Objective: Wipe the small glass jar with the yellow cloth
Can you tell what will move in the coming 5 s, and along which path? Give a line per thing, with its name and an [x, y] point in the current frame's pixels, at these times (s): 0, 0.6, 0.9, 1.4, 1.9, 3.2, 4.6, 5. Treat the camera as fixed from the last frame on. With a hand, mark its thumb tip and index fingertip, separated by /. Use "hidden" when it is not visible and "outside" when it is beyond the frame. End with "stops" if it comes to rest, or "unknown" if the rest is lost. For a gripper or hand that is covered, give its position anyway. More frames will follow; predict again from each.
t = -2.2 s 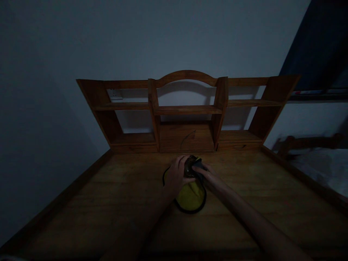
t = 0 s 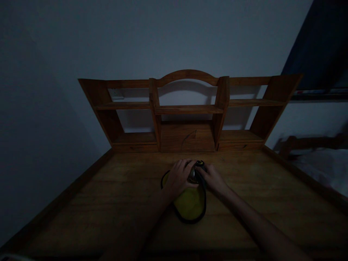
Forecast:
small glass jar: [193, 174] [193, 174] [193, 173] [193, 171] [190, 166] [194, 173] [185, 162] [184, 162]
yellow cloth with dark trim: [189, 199] [189, 197] [190, 197] [191, 197] [189, 194] [195, 193] [187, 187] [187, 187]
left hand: [200, 185]/[196, 161] [200, 185]/[196, 161] [200, 184]/[197, 162] [201, 182]/[193, 159] [197, 175]/[187, 154] [200, 183]/[199, 159] [192, 167]/[180, 154] [192, 166]/[179, 152]
right hand: [197, 167]/[195, 169] [196, 169]/[194, 162] [198, 168]/[194, 167] [200, 165]/[195, 168] [199, 162]/[197, 165] [201, 167]/[199, 164] [198, 166]/[193, 163] [197, 166]/[194, 162]

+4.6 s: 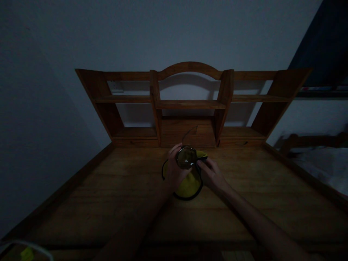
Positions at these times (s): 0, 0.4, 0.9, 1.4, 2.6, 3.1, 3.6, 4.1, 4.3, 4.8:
small glass jar: [186, 157] [185, 157] [185, 158] [187, 159] [193, 166] [194, 167] [194, 167] [193, 168] stops
yellow cloth with dark trim: [188, 182] [188, 182] [188, 183] [188, 184] [188, 189] [187, 190] [188, 191] stops
left hand: [192, 162]/[181, 149] [192, 161]/[180, 147] [193, 164]/[181, 149] [194, 166]/[184, 150] [200, 176]/[195, 155] [200, 177]/[196, 156] [201, 178]/[196, 155] [199, 179]/[196, 156] [200, 180]/[197, 156] [201, 183]/[198, 157]
right hand: [198, 161]/[194, 158] [198, 162]/[194, 157] [198, 162]/[195, 156] [198, 162]/[195, 155] [199, 164]/[196, 161] [198, 164]/[196, 165] [197, 164]/[197, 168] [197, 165]/[195, 162] [197, 166]/[195, 160] [198, 166]/[195, 163]

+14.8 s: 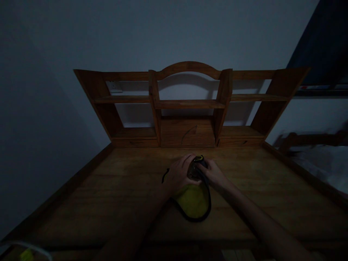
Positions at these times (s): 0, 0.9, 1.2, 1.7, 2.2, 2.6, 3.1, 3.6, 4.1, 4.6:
small glass jar: [194, 170] [192, 167] [191, 166] [194, 168] [194, 167] [192, 164] [188, 159] [190, 161] [192, 164] [192, 166]
left hand: [200, 181]/[196, 156] [198, 176]/[197, 155] [198, 175]/[195, 155] [199, 176]/[198, 157] [200, 175]/[196, 155] [199, 172]/[192, 153] [195, 167]/[185, 149] [197, 171]/[190, 151] [200, 175]/[193, 153] [200, 175]/[193, 154]
right hand: [197, 165]/[194, 163] [197, 161]/[194, 162] [197, 163]/[192, 161] [197, 163]/[195, 165] [199, 160]/[195, 162] [199, 157]/[195, 161] [198, 161]/[195, 159] [199, 159]/[194, 159] stops

